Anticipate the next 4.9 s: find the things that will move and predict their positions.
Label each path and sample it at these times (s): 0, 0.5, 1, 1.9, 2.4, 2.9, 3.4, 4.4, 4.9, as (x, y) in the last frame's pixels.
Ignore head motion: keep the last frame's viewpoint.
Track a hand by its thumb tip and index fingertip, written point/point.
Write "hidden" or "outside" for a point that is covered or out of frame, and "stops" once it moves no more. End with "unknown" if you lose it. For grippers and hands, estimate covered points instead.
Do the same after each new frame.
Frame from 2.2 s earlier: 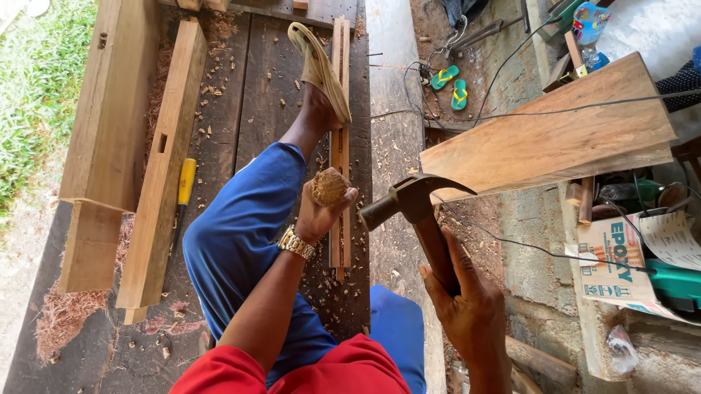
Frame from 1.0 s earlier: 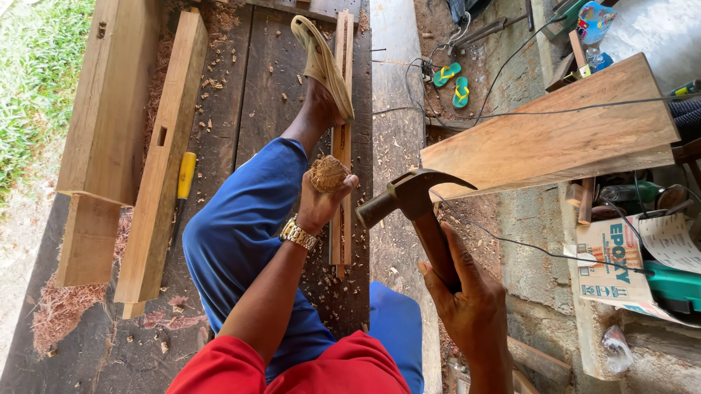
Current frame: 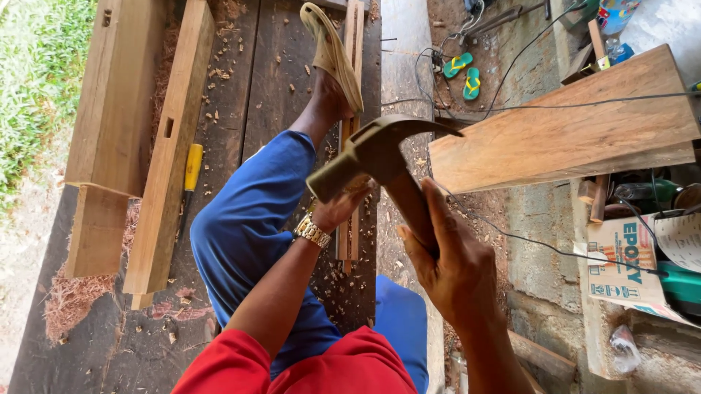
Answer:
claw hammer with dark wooden handle: (401, 186) (403, 185) (391, 188) (419, 207) (419, 213) (413, 210) (375, 204) (458, 214) (407, 208)
chisel with mushroomed wooden handle: (356, 184) (363, 182) (361, 186) (338, 152) (345, 170) (340, 176) (346, 180) (357, 187) (353, 205)
left hand: (373, 191)/(370, 176) (379, 185)/(372, 175) (380, 190)/(375, 177) (364, 158)/(357, 163) (371, 175)/(364, 176) (366, 181)/(363, 178) (365, 204)/(370, 196) (376, 194)/(370, 184) (354, 196)/(352, 194)
right hand: (399, 233)/(425, 182) (404, 239)/(427, 184) (402, 240)/(421, 184) (420, 257)/(443, 212) (418, 261)/(444, 216) (414, 262)/(441, 213) (393, 252)/(404, 203) (434, 249)/(484, 216) (400, 248)/(454, 203)

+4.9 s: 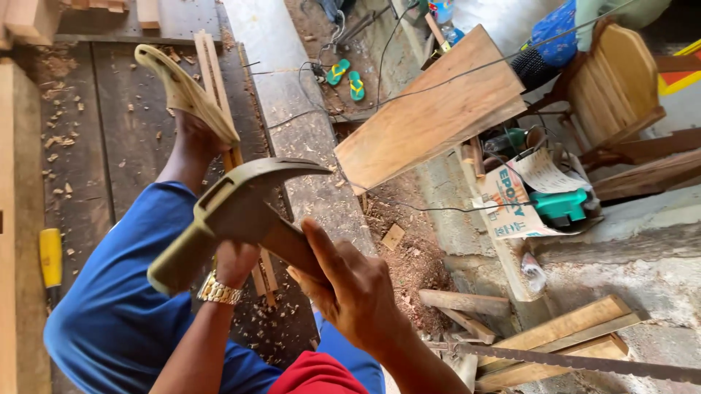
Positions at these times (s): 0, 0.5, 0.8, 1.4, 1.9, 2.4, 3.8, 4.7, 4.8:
claw hammer with dark wooden handle: (276, 235) (275, 235) (328, 230) (336, 241) (330, 244) (320, 247) (275, 249) (313, 252) (279, 242)
chisel with mushroomed wooden handle: (260, 235) (261, 256) (240, 208) (224, 213) (228, 222) (231, 226) hidden (251, 226) (247, 224)
left hand: (263, 224)/(261, 222) (280, 249)/(274, 237) (272, 209)/(270, 211) (256, 211)/(253, 211) (260, 220)/(257, 219) (263, 223)/(260, 220) (291, 242)/(286, 233) (268, 234)/(267, 230) (275, 252)/(273, 240)
right hand: (290, 273)/(311, 219) (297, 281)/(303, 227) (341, 276)/(352, 228) (345, 287)/(359, 239) (339, 291)/(352, 240) (331, 293)/(342, 242) (311, 287)/(304, 237) (325, 285)/(328, 241) (309, 281)/(308, 235)

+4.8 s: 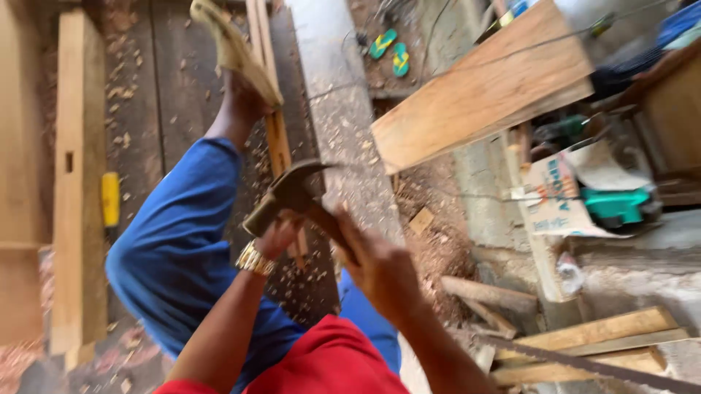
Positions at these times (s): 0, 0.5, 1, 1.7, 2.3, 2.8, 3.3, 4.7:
claw hammer with dark wooden handle: (312, 210) (278, 199) (279, 206) (353, 243) (381, 244) stops
chisel with mushroomed wooden handle: (279, 191) (261, 178) (257, 174) (251, 169) (254, 177) (256, 187) (243, 221) (252, 206)
left hand: (303, 222)/(302, 209) (278, 188)/(274, 193) (284, 191)/(280, 189) (279, 163)/(276, 166) (283, 175)/(280, 180) (288, 186)/(285, 191) (278, 213)/(273, 214) (285, 203)/(283, 203)
right hand: (338, 253)/(343, 206) (308, 243)/(323, 194) (308, 252)/(321, 220) (350, 281)/(368, 270) (366, 282)/(391, 281) (368, 284)/(391, 278) (370, 288)/(392, 280) (369, 289)/(390, 282)

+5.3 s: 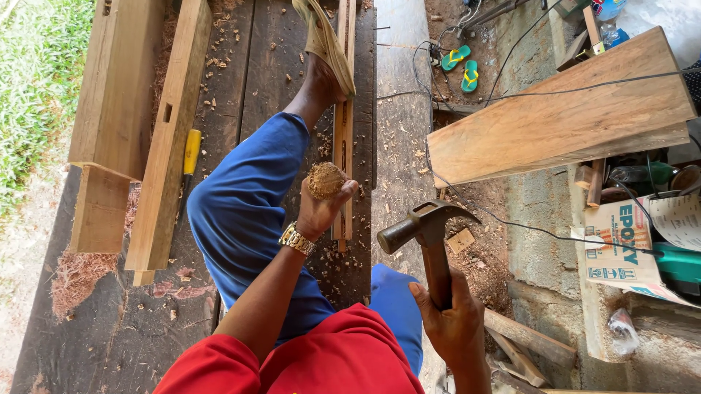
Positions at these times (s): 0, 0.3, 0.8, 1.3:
claw hammer with dark wooden handle: (433, 247) (429, 242) (388, 207) (408, 209)
chisel with mushroomed wooden handle: (324, 182) (331, 184) (333, 185) (349, 184)
left hand: (355, 184)/(350, 183) (360, 188)/(354, 187) (362, 210)/(365, 200) (382, 206)/(375, 186)
right hand: (416, 285)/(436, 275) (413, 279)/(435, 263) (391, 245)/(408, 219) (412, 237)/(433, 193)

